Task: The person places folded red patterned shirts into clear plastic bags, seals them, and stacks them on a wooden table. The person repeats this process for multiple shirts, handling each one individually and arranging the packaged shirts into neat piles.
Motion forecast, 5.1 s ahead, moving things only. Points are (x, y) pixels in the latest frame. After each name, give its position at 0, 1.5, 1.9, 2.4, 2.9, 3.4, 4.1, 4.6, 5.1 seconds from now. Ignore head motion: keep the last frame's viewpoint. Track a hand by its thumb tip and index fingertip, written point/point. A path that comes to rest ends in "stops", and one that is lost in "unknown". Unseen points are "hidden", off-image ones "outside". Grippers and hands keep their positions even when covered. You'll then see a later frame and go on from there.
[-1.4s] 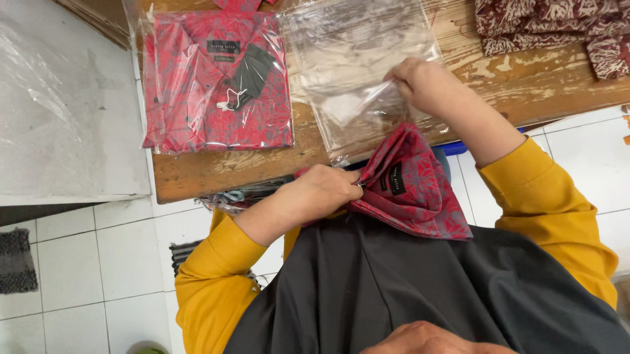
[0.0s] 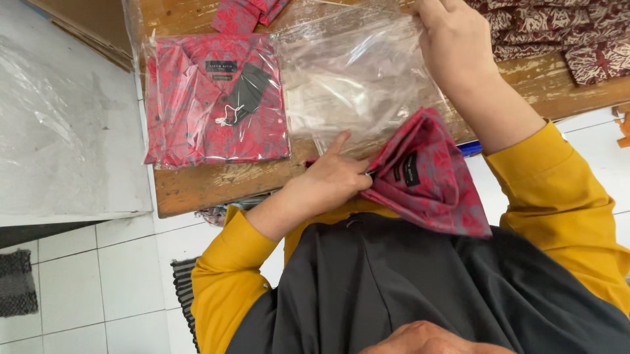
folded red patterned shirt: (418, 179) (342, 100) (364, 117) (375, 145) (382, 137) (371, 98) (413, 85) (377, 79) (378, 82)
clear plastic bag: (354, 77) (348, 66) (358, 74) (365, 88) (376, 89) (371, 88) (410, 90) (377, 83) (378, 88)
left hand: (356, 185)/(359, 186) (326, 138)/(317, 125) (307, 116)/(304, 110) (306, 159)/(307, 155) (308, 142)/(309, 137) (252, 79)/(247, 82) (355, 169)/(355, 147) (354, 160)/(352, 153) (345, 159)/(349, 153)
right hand: (422, 25)/(418, 18) (395, 112)/(384, 99) (419, 116)/(420, 95) (421, 154)/(431, 130) (454, 128)/(447, 107) (520, 8)/(512, 40) (351, 123)/(357, 85) (354, 141)/(350, 107) (359, 135)/(355, 101)

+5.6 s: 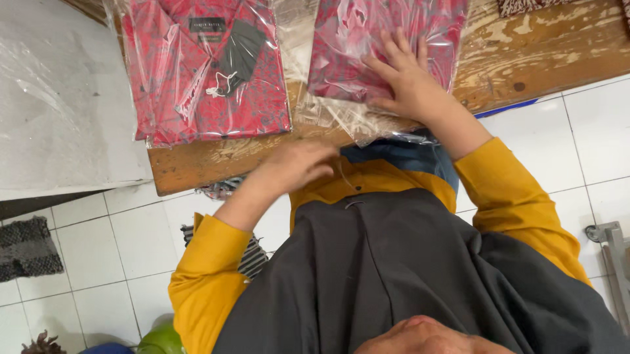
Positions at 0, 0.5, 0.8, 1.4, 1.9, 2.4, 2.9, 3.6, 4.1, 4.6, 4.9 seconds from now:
folded red patterned shirt: (386, 47) (383, 39) (386, 45) (373, 52) (199, 66) (203, 61) stops
clear plastic bag: (386, 54) (383, 41) (386, 45) (373, 52) (199, 66) (203, 61) stops
folded red patterned shirt: outside outside outside outside outside outside outside outside (384, 43) (382, 55) (381, 56)
left hand: (328, 180)/(333, 160) (314, 123)/(313, 112) (317, 115)/(315, 102) (374, 121)/(373, 85) (160, 114)/(130, 119) (232, 15)/(233, 2) outside (328, 66)/(336, 27) (376, 68)/(370, 36) (286, 146)/(261, 132) (315, 121)/(316, 115)
right hand: (372, 112)/(365, 64) (444, 106)/(445, 109) (459, 96)/(455, 103) (439, 68)/(455, 46) (372, 85)/(369, 55) (361, 79)/(360, 69) (377, 54)/(378, 44) outside (445, 92)/(456, 56) (448, 89)/(444, 61) (450, 94)/(449, 66)

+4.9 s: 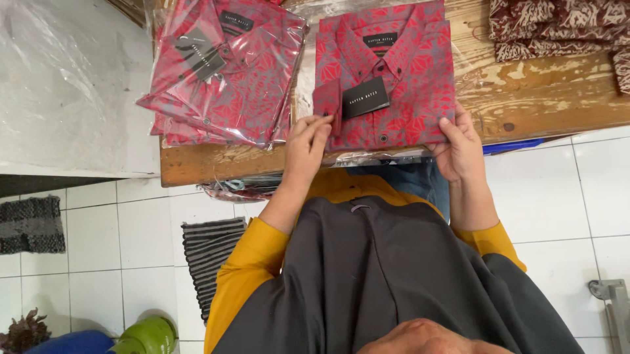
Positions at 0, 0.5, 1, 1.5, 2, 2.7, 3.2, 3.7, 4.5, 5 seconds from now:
folded red patterned shirt: (384, 79) (383, 79) (358, 76) (280, 87) (408, 165) (421, 181) (340, 92) (345, 81) (359, 97) (365, 66)
clear plastic bag: (377, 72) (377, 72) (377, 72) (388, 83) (371, 57) (385, 56) (370, 34) (368, 21) (363, 45) (385, 33)
left hand: (318, 130)/(320, 125) (339, 114)/(334, 104) (352, 112)/(334, 84) (266, 151)/(267, 129) (358, 162)/(376, 160) (344, 179)/(365, 174) (313, 132)/(318, 105) (331, 113)/(327, 78) (307, 107)/(300, 86) outside
right hand: (445, 122)/(447, 97) (420, 125)/(420, 108) (348, 158)/(333, 145) (390, 126)/(394, 123) (385, 80)/(386, 80) (440, 4)/(439, 4) (411, 58)/(397, 37) (398, 70)/(387, 51) (417, 114)/(423, 96) outside

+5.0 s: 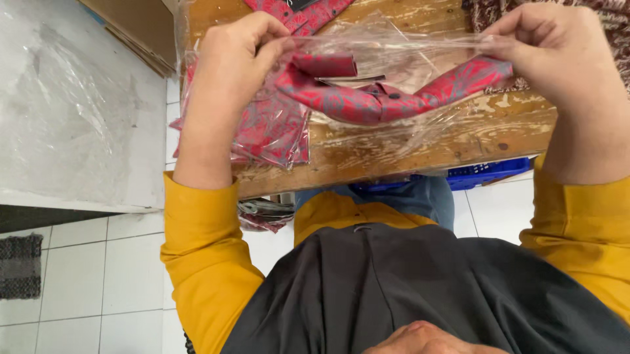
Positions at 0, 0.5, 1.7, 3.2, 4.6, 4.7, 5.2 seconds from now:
folded red patterned shirt: (384, 98) (374, 113) (397, 79) (363, 104) (219, 107) stops
clear plastic bag: (384, 79) (374, 122) (397, 83) (362, 107) (219, 107) stops
folded red patterned shirt: (300, 12) (300, 12) (300, 12) (300, 12) (300, 12) (300, 12) outside
left hand: (296, 39)/(290, 34) (341, 183)/(344, 170) (374, 160)/(378, 155) (320, 182)/(321, 173) (181, 144)/(157, 152) (181, 136)/(140, 149) (311, 31)/(309, 9)

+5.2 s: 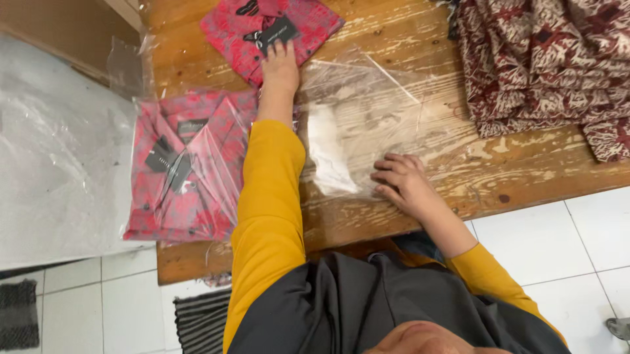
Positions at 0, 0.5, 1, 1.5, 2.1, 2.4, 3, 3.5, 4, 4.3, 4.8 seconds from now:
folded red patterned shirt: (271, 29) (298, 36) (404, 147) (406, 156) (397, 163) (375, 152) (305, 201) (412, 254) (413, 272) (384, 226) (354, 181)
clear plastic bag: (364, 128) (372, 154) (337, 115) (337, 115) (337, 115) (337, 115) (370, 134) (351, 157) (371, 150) (352, 149) (361, 147)
left hand: (293, 59)/(289, 36) (299, 50)/(302, 41) (342, 180)/(327, 157) (350, 170)/(341, 152) (349, 182)/(338, 159) (359, 180)/(349, 163) (272, 260)/(274, 247) (363, 245)/(369, 239) (343, 267)/(353, 263) (322, 250)/(327, 238) (343, 206)/(336, 184)
right hand: (377, 187)/(373, 174) (403, 161)/(395, 150) (461, 188)/(464, 167) (480, 186)/(459, 165) (441, 189)/(439, 177) (366, 238)/(354, 215) (392, 170)/(401, 166) (368, 186)/(353, 156) (442, 117)/(433, 116) (401, 161)/(396, 154) (360, 217)/(346, 202)

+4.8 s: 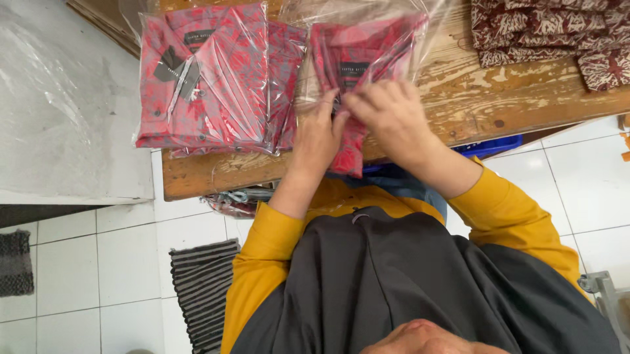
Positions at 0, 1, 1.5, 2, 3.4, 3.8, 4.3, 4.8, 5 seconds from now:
folded red patterned shirt: (359, 79) (356, 150) (376, 85) (404, 110) (378, 79) stops
clear plastic bag: (366, 49) (347, 102) (377, 66) (399, 113) (378, 85) (379, 83) stops
left hand: (347, 114)/(340, 92) (297, 177)/(296, 161) (257, 54)/(257, 43) (356, 202)/(360, 179) (352, 140)/(357, 133) (352, 162)/(355, 142) (349, 175)/(358, 175) (351, 131)/(353, 129) (353, 142)/(359, 139)
right hand: (365, 117)/(351, 99) (407, 159)/(405, 143) (532, 18)/(506, 9) (308, 61)/(285, 28) (371, 124)/(362, 89) stops

